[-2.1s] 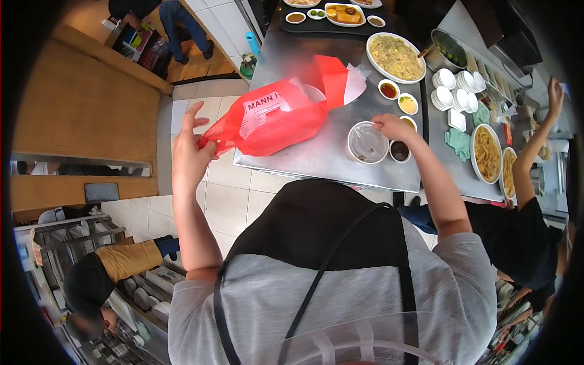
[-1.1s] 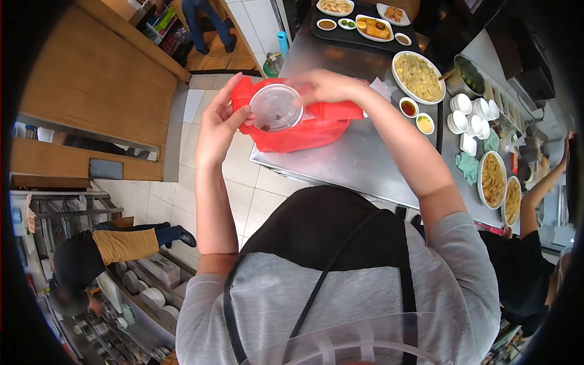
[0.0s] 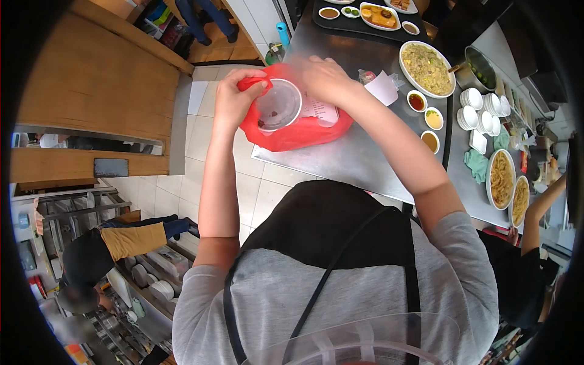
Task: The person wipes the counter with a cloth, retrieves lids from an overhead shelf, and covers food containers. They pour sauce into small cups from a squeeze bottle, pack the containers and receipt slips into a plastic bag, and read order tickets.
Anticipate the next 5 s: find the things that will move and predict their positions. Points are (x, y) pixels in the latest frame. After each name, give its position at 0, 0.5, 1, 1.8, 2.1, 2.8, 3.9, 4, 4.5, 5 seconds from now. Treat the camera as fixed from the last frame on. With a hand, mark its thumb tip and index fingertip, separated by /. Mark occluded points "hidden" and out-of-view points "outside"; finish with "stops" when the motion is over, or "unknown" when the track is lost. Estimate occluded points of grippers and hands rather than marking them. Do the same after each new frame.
red plastic bag: (299, 119) (307, 105) (309, 107) (307, 107) (304, 105) (303, 108) (319, 113) (325, 111) (303, 105) (303, 105)
white tub with clear lid: (277, 104) (284, 101) (285, 101) (289, 99) (289, 99) hidden hidden hidden hidden hidden
white receipt slip: (381, 89) (381, 89) (381, 89) (381, 89) (381, 89) (400, 57) (328, 89) (333, 86) (337, 106) (345, 129)
small clear condiment bag: (367, 77) (367, 77) (367, 77) (367, 77) (367, 77) (444, 35) (350, 102) (347, 105) hidden hidden
left hand: (262, 82)/(264, 75) (293, 127)/(271, 80) (292, 124)/(273, 81) (305, 156)/(301, 126) (292, 131)/(299, 121) (324, 88)/(328, 81) (375, 67)/(376, 59) (360, 68)/(359, 59) (346, 126)/(350, 120) (317, 133)/(322, 132)
right hand: (311, 86)/(308, 88) (306, 121)/(300, 94) (307, 129)/(306, 102) (327, 157)/(319, 155) (348, 130)/(340, 125) (423, 49)/(414, 40) (348, 106)/(343, 92) (356, 96)/(344, 90) (355, 109)/(359, 100) (358, 150)/(354, 143)

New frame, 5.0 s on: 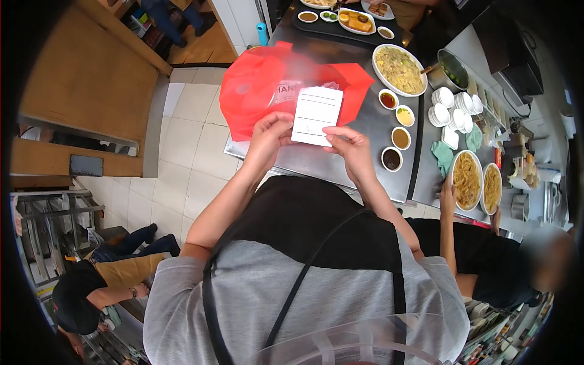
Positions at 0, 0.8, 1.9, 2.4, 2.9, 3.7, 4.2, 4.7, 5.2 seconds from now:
red plastic bag: (278, 93) (278, 93) (284, 98) (313, 39) (336, 35) stops
white receipt slip: (317, 116) (328, 117) (330, 107) (354, 40) (376, 40) stops
left hand: (290, 119)/(294, 119) (267, 144)/(266, 149) (238, 119)/(244, 117) (277, 52)/(280, 48) (343, 112)/(342, 109) (444, 320)/(443, 317) (481, 304)/(481, 302) (504, 258)/(503, 255) (508, 232)/(507, 228)
right hand: (329, 137)/(325, 131) (344, 136)/(339, 130) (321, 132)/(314, 122) (382, 152)/(375, 142) (392, 266)/(390, 260) (453, 317)/(453, 312) (458, 307)/(456, 304) (490, 262)/(488, 259) (508, 221)/(506, 216)

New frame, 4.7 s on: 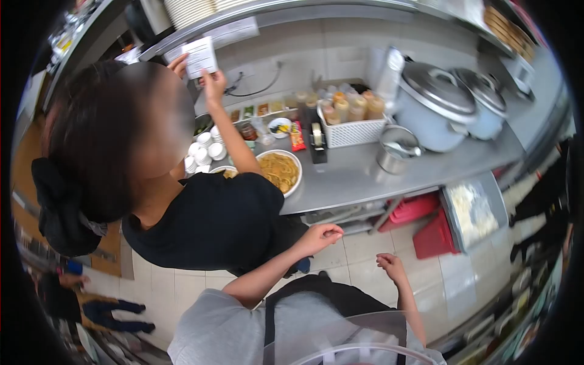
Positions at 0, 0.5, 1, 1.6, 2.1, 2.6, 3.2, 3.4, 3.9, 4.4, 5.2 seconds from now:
green cloth: (192, 186) (192, 186) (192, 186) (242, 156) (303, 133) (332, 167) (355, 148) (367, 160) (357, 159) (347, 158) hidden
left hand: (340, 236)/(342, 233) (336, 197)/(336, 194) (294, 139)/(283, 132) (246, 149)/(246, 148) (314, 139)/(314, 132) (348, 165)/(345, 160) (364, 168)/(363, 165) (369, 169)/(368, 167) (359, 168)/(358, 165) (334, 187)/(332, 185) (345, 189)/(342, 186)
right hand: (379, 258)/(378, 255) (349, 185)/(347, 182) (358, 191)/(341, 171) (349, 177)/(339, 169) (346, 164)/(340, 157) (333, 194)/(322, 188) (346, 168)/(346, 152) (360, 180)/(360, 164) (413, 187)/(414, 185) (349, 174)/(346, 162) unknown

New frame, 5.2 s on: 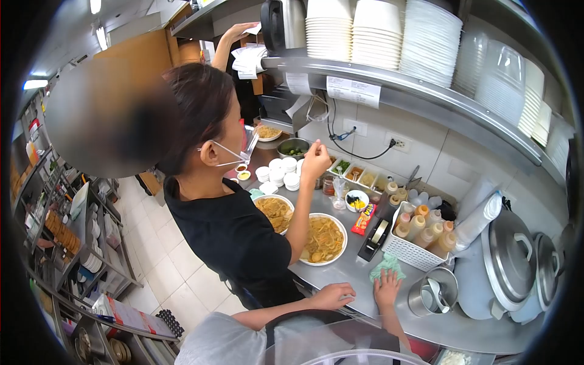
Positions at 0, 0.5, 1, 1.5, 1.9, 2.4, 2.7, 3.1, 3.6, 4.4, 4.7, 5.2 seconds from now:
green cloth: hidden hidden hidden (388, 271) (347, 315) (398, 286) stops
gold serving spoon: hidden hidden hidden hidden hidden hidden hidden hidden hidden (273, 243) (266, 230) (266, 233)
left hand: (352, 300)/(353, 296) (349, 302)/(351, 296) (348, 296)/(351, 289) (349, 298)/(352, 292) (339, 306)/(340, 303) (287, 322)/(286, 319) (239, 316)/(239, 313) (197, 317)/(195, 315) (184, 314)/(182, 313) unknown

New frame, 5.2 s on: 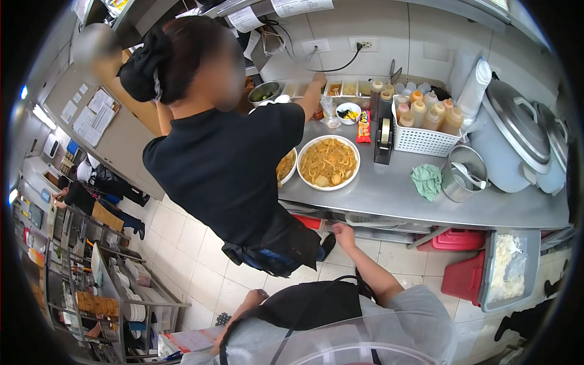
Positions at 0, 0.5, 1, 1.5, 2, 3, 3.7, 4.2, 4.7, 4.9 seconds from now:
green cloth: (427, 181) (427, 181) (427, 181) (427, 181) (427, 181) (427, 181) (427, 181) (413, 185) (386, 180) (383, 181)
gold serving spoon: hidden hidden hidden (324, 211) (329, 210) (345, 210) (352, 135) (348, 140) (340, 137) (337, 137)
right hand: (336, 228)/(334, 226) (365, 225)/(362, 224) (344, 218)/(343, 218) (317, 212)/(315, 211) (299, 208)/(301, 205) (350, 205)/(349, 202) (359, 141)/(362, 135) (402, 169)/(402, 169) (367, 167)/(362, 161) (362, 183)/(357, 175)

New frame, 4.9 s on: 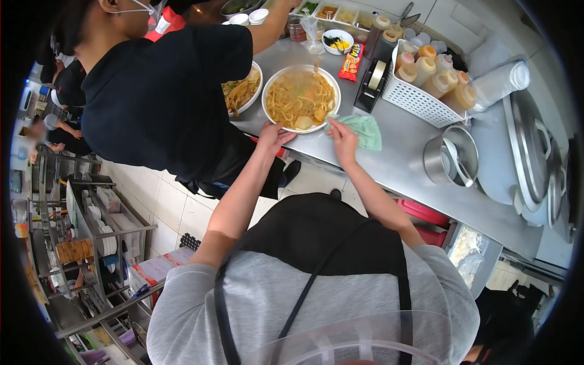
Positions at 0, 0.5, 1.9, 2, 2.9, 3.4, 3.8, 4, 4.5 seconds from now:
green cloth: (360, 131) (330, 140) (313, 73) (299, 74) (286, 77) (297, 53) (303, 70) (325, 86) (387, 172)
white bowl of noodles: (301, 99) (301, 96) (295, 113) (295, 113) (299, 111) (294, 111) (297, 109) (292, 110) (292, 103)
gold serving spoon: (316, 68) (310, 66) (319, 84) (320, 84) (326, 88) (323, 85) (321, 82) (311, 79) (300, 70)
left hand: (280, 123)/(282, 118) (283, 121)/(285, 123) (267, 136)/(263, 120) (267, 136)/(264, 120) (268, 129)/(268, 116) (270, 131)/(265, 116) (269, 133)/(266, 119) (268, 136)/(260, 124) (279, 132)/(269, 119)
right hand: (334, 129)/(330, 120) (305, 139)/(303, 135) (297, 70)/(293, 66) (286, 74)/(281, 72) (291, 79)/(284, 78) (276, 50)/(279, 48) (298, 65)/(293, 66) (324, 77)/(316, 78) (381, 155)/(372, 158)

